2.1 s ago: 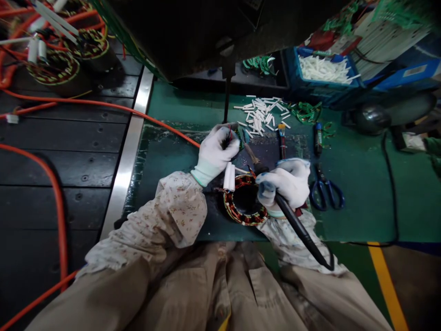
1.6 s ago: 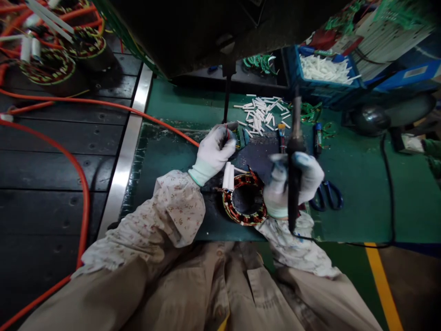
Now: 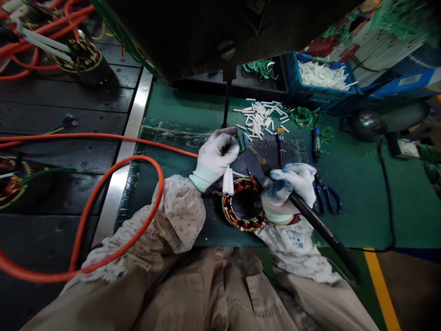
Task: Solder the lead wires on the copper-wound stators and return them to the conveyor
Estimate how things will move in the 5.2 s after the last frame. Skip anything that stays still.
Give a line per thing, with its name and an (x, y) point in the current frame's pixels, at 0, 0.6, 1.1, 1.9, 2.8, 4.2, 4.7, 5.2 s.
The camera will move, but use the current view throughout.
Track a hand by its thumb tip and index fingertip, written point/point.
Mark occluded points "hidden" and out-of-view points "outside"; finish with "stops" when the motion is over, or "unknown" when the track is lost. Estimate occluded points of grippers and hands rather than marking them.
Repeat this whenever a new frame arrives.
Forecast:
black soldering iron: (293, 198) (261, 154) (256, 160) (290, 196) (254, 156) (312, 149) (291, 215) (250, 226)
blue and black hand tool: (316, 143) (316, 143) (316, 143) (316, 143) (316, 143) (314, 138) (306, 255) (252, 263)
left hand: (235, 145)/(234, 147) (232, 147)/(234, 146) (233, 145)/(233, 144) (231, 142)/(231, 143) (231, 143)/(233, 142) (230, 141)/(231, 143) (232, 142)/(234, 142) (241, 155)/(235, 128)
right hand: (278, 182)/(267, 176) (245, 151)/(249, 131) (243, 159)/(249, 138) (274, 180)/(262, 174) (245, 153)/(245, 137) (310, 147)/(320, 136) (261, 212)/(287, 207) (227, 222)/(239, 216)

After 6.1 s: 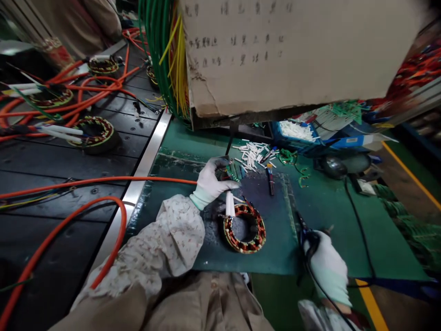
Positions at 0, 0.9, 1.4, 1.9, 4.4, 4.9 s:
black soldering iron: (309, 241) (298, 211) (312, 200) (330, 186) hidden (259, 230)
copper-wound stator with orange cable: (244, 228) (244, 228) (201, 212) outside outside outside
copper-wound stator with orange cable: (93, 134) (93, 134) (93, 134) (93, 134) (209, 210) (256, 256)
left hand: (239, 185)/(225, 165) (255, 223)/(254, 190) (215, 216)/(210, 198) (101, 223)/(76, 221) (223, 229)/(210, 214) (219, 192)/(203, 189)
right hand: (303, 237)/(310, 233) (293, 210)/(295, 202) unknown

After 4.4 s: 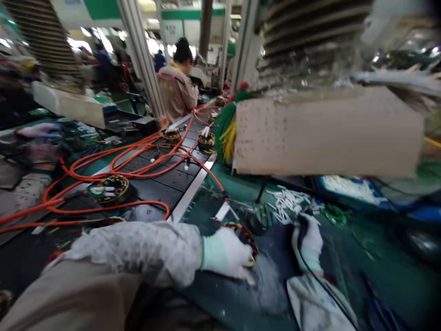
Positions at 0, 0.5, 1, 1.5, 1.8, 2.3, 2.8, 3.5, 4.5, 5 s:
black soldering iron: hidden (294, 293) (311, 321) (299, 284) (292, 272) (325, 264) (338, 264) (324, 263) (309, 277) (387, 272)
copper-wound stator with orange cable: (239, 244) (273, 292) stops
white insulating sleeve: hidden hidden hidden hidden hidden (295, 226) (300, 234) (291, 238) (278, 245) hidden
left hand: (251, 273)/(238, 250) (250, 230)/(236, 222) (244, 259)/(240, 251) (269, 241)/(264, 243) (268, 249)/(265, 251) (282, 256)/(275, 256) (292, 254)/(283, 243) (290, 257)/(285, 242) (289, 229)/(288, 224) (297, 256)/(284, 262)

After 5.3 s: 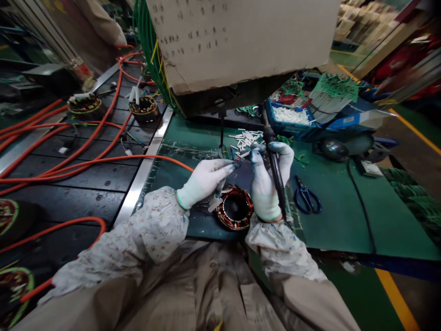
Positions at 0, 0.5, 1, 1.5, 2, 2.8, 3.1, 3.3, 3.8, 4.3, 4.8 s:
black soldering iron: (274, 164) (266, 162) (265, 166) (256, 168) (249, 176) (242, 163) (245, 159) (270, 167) (254, 169) (267, 184) (267, 192)
small dark-handled brush: (265, 163) (265, 163) (265, 163) (265, 163) (265, 163) (265, 163) (265, 159) (264, 157) (238, 159) (241, 146) (241, 146)
white insulating sleeve: (247, 153) (238, 158) (237, 163) hidden hidden hidden hidden hidden hidden hidden hidden
left hand: (241, 168)/(240, 172) (236, 170)/(239, 169) (235, 171)/(236, 180) (236, 188)/(239, 174) (230, 174)/(227, 179) (224, 158)/(223, 156) (226, 159)/(226, 159) (225, 159)/(226, 159) (223, 160)/(223, 159) (225, 163)/(225, 162) (226, 162)/(226, 162)
right hand: (255, 155)/(269, 150) (247, 156)/(260, 151) (245, 159)/(260, 154) (230, 175)/(250, 153) (236, 175)/(239, 170) (232, 167)/(237, 158) (237, 158)/(242, 150) (266, 166)/(272, 162) (252, 171)/(250, 170) (254, 178)/(253, 174) (253, 186)/(251, 182)

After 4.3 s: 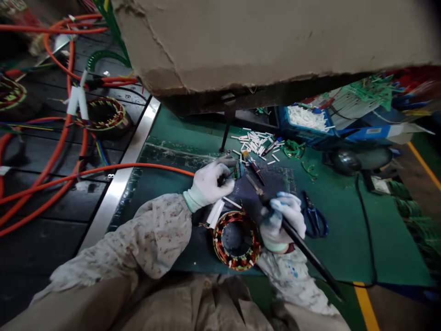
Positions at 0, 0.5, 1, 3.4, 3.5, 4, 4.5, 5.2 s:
black soldering iron: (286, 225) (284, 234) (269, 203) (281, 227) (264, 199) (250, 194) (261, 206) (282, 230)
right hand: (268, 211)/(266, 206) (266, 222)/(261, 212) (255, 196)/(257, 186) (268, 214)/(261, 202) (253, 196)/(255, 187) (241, 188)/(244, 175) unknown

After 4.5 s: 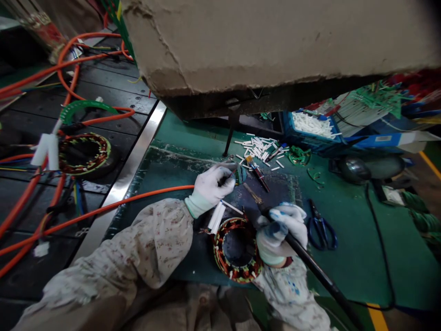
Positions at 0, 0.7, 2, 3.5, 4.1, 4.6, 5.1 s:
black soldering iron: (264, 213) (287, 240) (256, 202) (286, 235) stops

